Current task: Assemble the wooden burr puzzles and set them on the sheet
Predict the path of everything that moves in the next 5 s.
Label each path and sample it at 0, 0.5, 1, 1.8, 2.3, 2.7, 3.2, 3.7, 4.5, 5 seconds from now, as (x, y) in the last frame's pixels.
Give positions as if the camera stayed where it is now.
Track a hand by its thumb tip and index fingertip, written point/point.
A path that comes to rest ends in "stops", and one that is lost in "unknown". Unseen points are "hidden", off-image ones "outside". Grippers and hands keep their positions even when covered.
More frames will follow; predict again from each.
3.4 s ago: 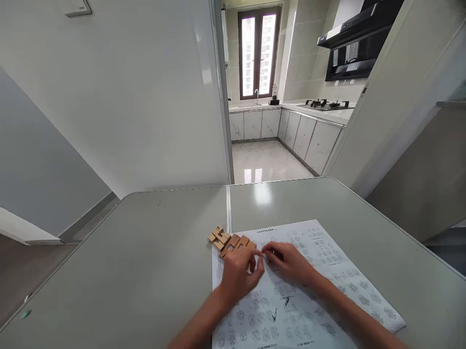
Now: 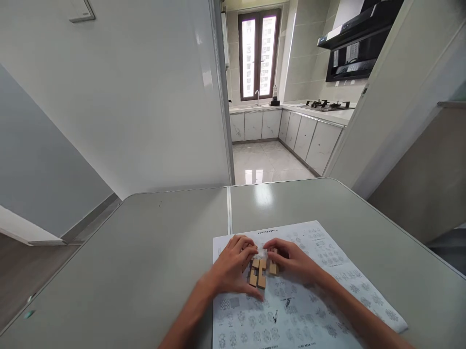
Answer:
light notched wooden block: (274, 265) (274, 234) (277, 237) (276, 236) (272, 239) (272, 254) (266, 253) (268, 259) (251, 244) (253, 244)
light notched wooden block: (254, 272) (257, 254) (257, 252) (261, 273) (260, 251) (260, 255) (259, 258) (261, 258) (250, 237) (252, 238)
light notched wooden block: (262, 273) (262, 273) (262, 273) (262, 273) (262, 273) (262, 273) (262, 273) (262, 273) (269, 275) (267, 253)
left hand: (266, 307)/(264, 258) (265, 280)/(260, 242) (270, 273)/(261, 237) (273, 302)/(267, 261) (269, 271)/(261, 242) (271, 271)/(261, 242) (269, 273)/(265, 245) (272, 283)/(271, 254) (263, 255)/(248, 232) (265, 258)/(251, 233)
right hand: (268, 252)/(264, 252) (280, 236)/(273, 231) (283, 231)/(286, 250) (284, 231)/(284, 246) (280, 238)/(271, 240) (271, 254)/(269, 255) (270, 254)/(274, 264) (271, 250)/(281, 272) (272, 295)/(266, 262) (271, 262)/(263, 246)

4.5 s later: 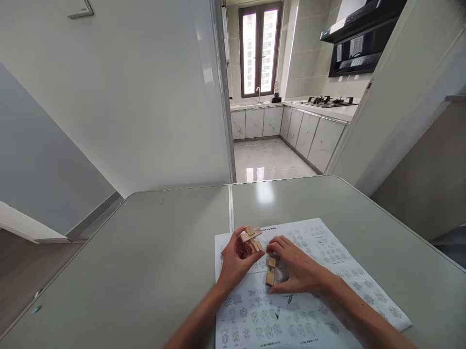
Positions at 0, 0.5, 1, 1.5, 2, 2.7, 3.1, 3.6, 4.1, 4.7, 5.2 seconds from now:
light notched wooden block: (253, 241) (255, 241) (261, 247) (266, 250) (267, 253) (268, 253) (263, 248) (263, 249) (268, 257) (288, 221) (301, 219)
light notched wooden block: (251, 235) (253, 236) (259, 244) (263, 249) (264, 253) (265, 253) (260, 246) (261, 248) (265, 257) (287, 220) (300, 219)
light notched wooden block: (271, 271) (269, 250) (271, 252) (270, 251) (270, 255) (271, 253) (266, 252) (266, 253) (271, 258) (290, 223) (302, 221)
flat brown slotted wooden piece: (230, 245) (230, 245) (230, 245) (230, 245) (230, 245) (230, 245) (230, 245) (230, 245) (230, 245) (230, 245) (238, 237)
left hand: (265, 252)/(250, 230) (266, 255)/(253, 230) (271, 264)/(260, 237) (271, 267)/(266, 242) (273, 269)/(267, 244) (274, 269)/(268, 243) (271, 264)/(262, 238) (274, 269)/(264, 240) (265, 263)/(268, 242) (254, 247)/(243, 225) (253, 248)/(239, 225)
right hand: (273, 291)/(268, 259) (273, 259)/(265, 244) (277, 254)/(262, 241) (275, 255)/(261, 243) (273, 261)/(262, 252) (272, 262)/(261, 248) (277, 243)/(267, 237) (273, 245)/(272, 252) (273, 246)/(274, 258) (297, 217)/(294, 221) (308, 214)/(309, 218)

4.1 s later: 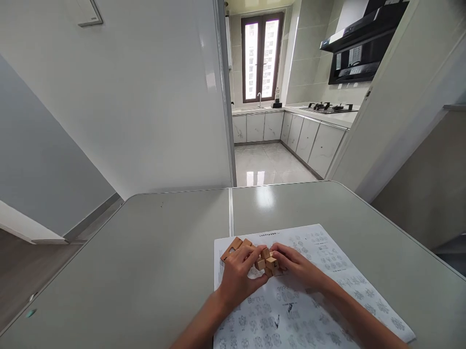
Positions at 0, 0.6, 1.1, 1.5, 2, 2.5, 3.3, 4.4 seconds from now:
light notched wooden block: (268, 263) (289, 226) (302, 225) (303, 226) stops
light notched wooden block: (265, 263) (287, 225) (301, 225) (302, 226) (302, 226) (303, 226) stops
light notched wooden block: (272, 265) (290, 228) (303, 226) stops
flat brown slotted wooden piece: (232, 249) (232, 249) (239, 242) (244, 249) (245, 248) (246, 251) (248, 249) (250, 244)
flat brown slotted wooden piece: (246, 243) (246, 243) (245, 247) (253, 255) (257, 260) stops
flat brown slotted wooden piece: hidden (250, 254) (250, 254) (257, 262) (256, 267) (256, 267) (259, 274) (258, 274)
left hand: (266, 269)/(268, 248) (254, 252)/(243, 229) (253, 254)/(239, 229) (248, 250)/(243, 231) (236, 242)/(240, 241) (245, 246)/(242, 251) (246, 244)/(244, 254) (243, 242)/(243, 253)
right hand: (273, 252)/(274, 264) (298, 222)/(295, 227) (308, 220)/(309, 224) (310, 223)/(311, 226) (309, 223)/(312, 227) (293, 236)/(294, 230) (266, 280)/(259, 259) (266, 283)/(258, 255)

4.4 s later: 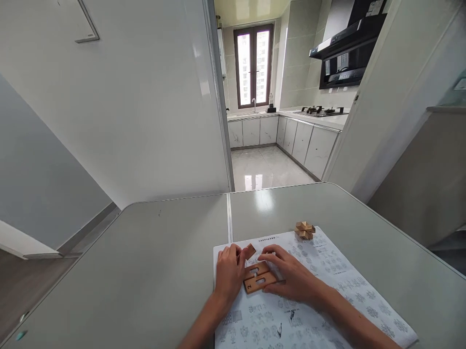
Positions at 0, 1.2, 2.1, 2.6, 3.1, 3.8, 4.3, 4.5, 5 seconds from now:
flat brown slotted wooden piece: (248, 252) (251, 251) (249, 248) (249, 246) (257, 253) (260, 255) stops
flat brown slotted wooden piece: (260, 281) (259, 281) (263, 289) (267, 259) (270, 238) (267, 244) (264, 248) stops
left hand: (243, 248)/(244, 260) (245, 247)/(246, 257) (240, 245)/(251, 250) (242, 244)/(250, 250) (258, 256)/(261, 252) (255, 257)/(261, 258) (260, 258)/(263, 262) (259, 258)/(262, 264) (258, 257)/(258, 265)
right hand: (268, 290)/(259, 262) (266, 288)/(255, 276) (268, 300)/(266, 287) (268, 261)/(274, 264) (277, 246)/(267, 246) (274, 259)/(263, 238) (272, 263)/(261, 242) stops

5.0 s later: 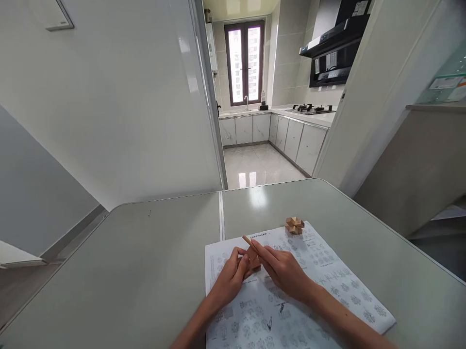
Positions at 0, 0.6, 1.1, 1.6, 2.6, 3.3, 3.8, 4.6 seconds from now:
flat brown slotted wooden piece: (250, 256) (250, 251) (251, 247) (251, 247) (232, 240) (239, 245) (243, 246) (244, 250)
flat brown slotted wooden piece: (254, 267) (254, 267) (254, 267) (254, 267) (249, 264) (268, 241) (260, 243) (251, 250)
flat brown slotted wooden piece: (253, 245) (252, 242) (246, 248) (246, 249) (231, 235) (239, 239) (243, 241) (242, 245)
left hand: (249, 255)/(249, 263) (249, 254)/(247, 267) (250, 253)/(255, 261) (251, 253)/(253, 263) (232, 240)/(240, 241) (238, 244)/(247, 248) (242, 246)/(250, 251) (244, 251)/(243, 265)
right hand: (262, 258)/(253, 241) (265, 256)/(253, 240) (260, 260)/(248, 245) (261, 262)/(248, 247) (257, 267)/(258, 270) (275, 233)/(267, 233) (267, 245)/(261, 241) (265, 250)/(255, 245)

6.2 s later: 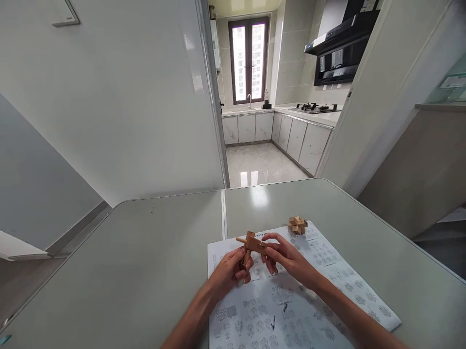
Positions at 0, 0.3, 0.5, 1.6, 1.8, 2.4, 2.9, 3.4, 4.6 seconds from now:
flat brown slotted wooden piece: (248, 249) (252, 250) (252, 250) (255, 244) (255, 246) (257, 249) (259, 251) (260, 255) (257, 250)
flat brown slotted wooden piece: (243, 241) (246, 241) (246, 242) (252, 238) (252, 238) (255, 240) (257, 245) (262, 251) (261, 248)
left hand: (247, 248)/(251, 262) (251, 251)/(256, 265) (251, 253)/(257, 266) (251, 249)/(256, 257) (251, 250)/(252, 260) (252, 252)/(256, 254) (254, 258)/(253, 236) (257, 264)/(262, 244) (250, 254)/(245, 261)
right hand: (268, 248)/(262, 244) (267, 247)/(264, 247) (266, 248)/(267, 251) (270, 244)/(267, 246) (270, 246)/(270, 249) (272, 248)/(274, 251) (271, 249)/(272, 252) stops

